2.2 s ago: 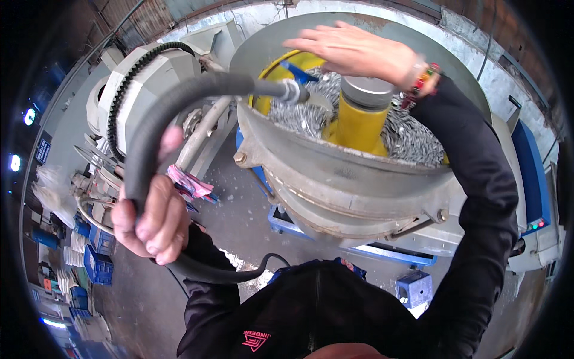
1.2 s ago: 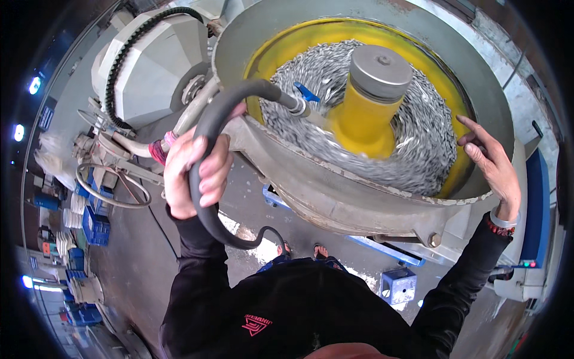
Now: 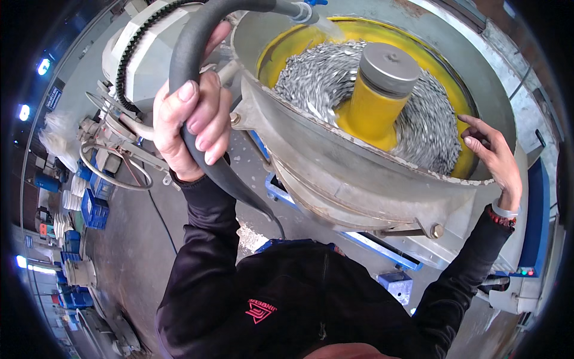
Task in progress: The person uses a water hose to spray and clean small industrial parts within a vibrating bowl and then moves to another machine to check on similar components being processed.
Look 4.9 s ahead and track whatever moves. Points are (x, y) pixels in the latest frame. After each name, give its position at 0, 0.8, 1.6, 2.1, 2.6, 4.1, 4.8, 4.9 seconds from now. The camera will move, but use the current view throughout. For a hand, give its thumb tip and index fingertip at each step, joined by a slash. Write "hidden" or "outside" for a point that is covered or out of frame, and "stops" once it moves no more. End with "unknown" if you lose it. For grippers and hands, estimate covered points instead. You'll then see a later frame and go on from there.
black water hose with blue-valve nozzle: (184, 67) (453, 131) (124, 87) (189, 47) (210, 114) (213, 82) (269, 110) (279, 111)
left hand: (184, 82)/(226, 30) (494, 129)/(488, 146) (147, 37)/(145, 63) (202, 47)/(203, 74) (226, 132)/(249, 82) (240, 77)/(245, 53) (265, 144)/(300, 90) (282, 144)/(314, 90)
right hand: (468, 141)/(465, 122) (529, 128)/(533, 109) (518, 125)/(520, 97) (517, 127)/(513, 93) (510, 120)/(510, 94) (531, 132)/(527, 99) (532, 129)/(528, 106) (532, 128)/(528, 108)

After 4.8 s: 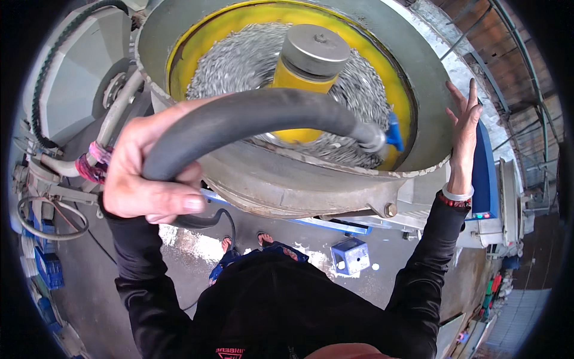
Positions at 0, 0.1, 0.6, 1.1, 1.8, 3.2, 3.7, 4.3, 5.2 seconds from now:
black water hose with blue-valve nozzle: (184, 144) (197, 141) (167, 137) (87, 172) (164, 177) (285, 164) (315, 209) (273, 190) (283, 251)
left hand: (193, 196)/(219, 103) (213, 189)/(236, 98) (189, 174)/(191, 79) (109, 198)/(114, 119) (203, 183)/(163, 131) (278, 211)/(252, 131) (212, 244)/(215, 242) (186, 236)/(189, 228) (193, 189)/(198, 192)
right hand: (483, 108)/(473, 81) (483, 106)/(473, 83) (478, 100)/(470, 83) (474, 98)/(466, 78) (433, 96)/(437, 73) (260, 79)/(274, 50) (276, 96)/(295, 65) (272, 117)/(280, 73) (318, 141)/(324, 95)

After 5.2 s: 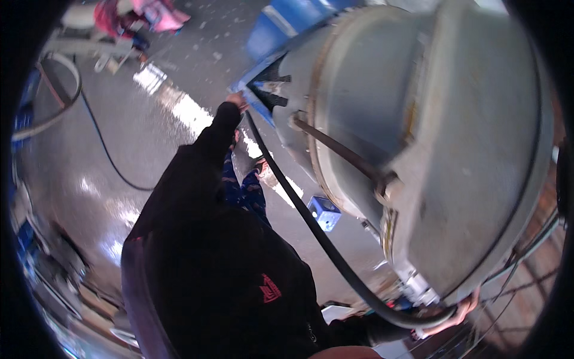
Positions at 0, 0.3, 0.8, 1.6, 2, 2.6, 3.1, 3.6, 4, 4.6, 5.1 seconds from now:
black water hose with blue-valve nozzle: (408, 320) (408, 322) (333, 268) (409, 314) (413, 299) (418, 285) (455, 285) (468, 277) (467, 272) (470, 264) (473, 261)
left hand: (240, 91)/(243, 94) (255, 83)/(259, 89) (263, 84)/(260, 79) (256, 91)/(255, 95) (293, 194)/(300, 183) (406, 294)/(427, 276) (447, 294)/(477, 271) (464, 284)/(471, 257) (465, 282)/(475, 251) (466, 277)/(479, 243) (467, 275)/(480, 239)
right hand: (453, 308)/(469, 294) (456, 311)/(475, 300) (460, 302)/(479, 294) (453, 305)/(480, 289) (463, 275)/(473, 255) (480, 292)/(485, 267) (470, 249)/(474, 237) (467, 246)/(470, 234) (464, 243)/(468, 231) (478, 247)/(487, 234) (486, 259)/(496, 245)

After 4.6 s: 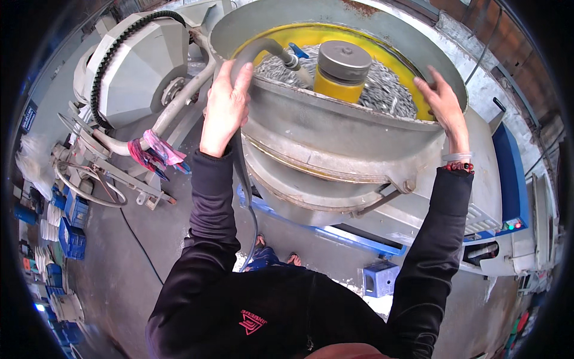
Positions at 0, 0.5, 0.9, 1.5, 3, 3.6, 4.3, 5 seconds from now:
right hand: (418, 82)/(429, 74) (432, 70)/(446, 63) (418, 82)/(436, 68) (416, 88)/(435, 69) (413, 87)/(424, 72) (412, 91)/(415, 85) (414, 92)/(414, 89) (413, 92)/(413, 89)

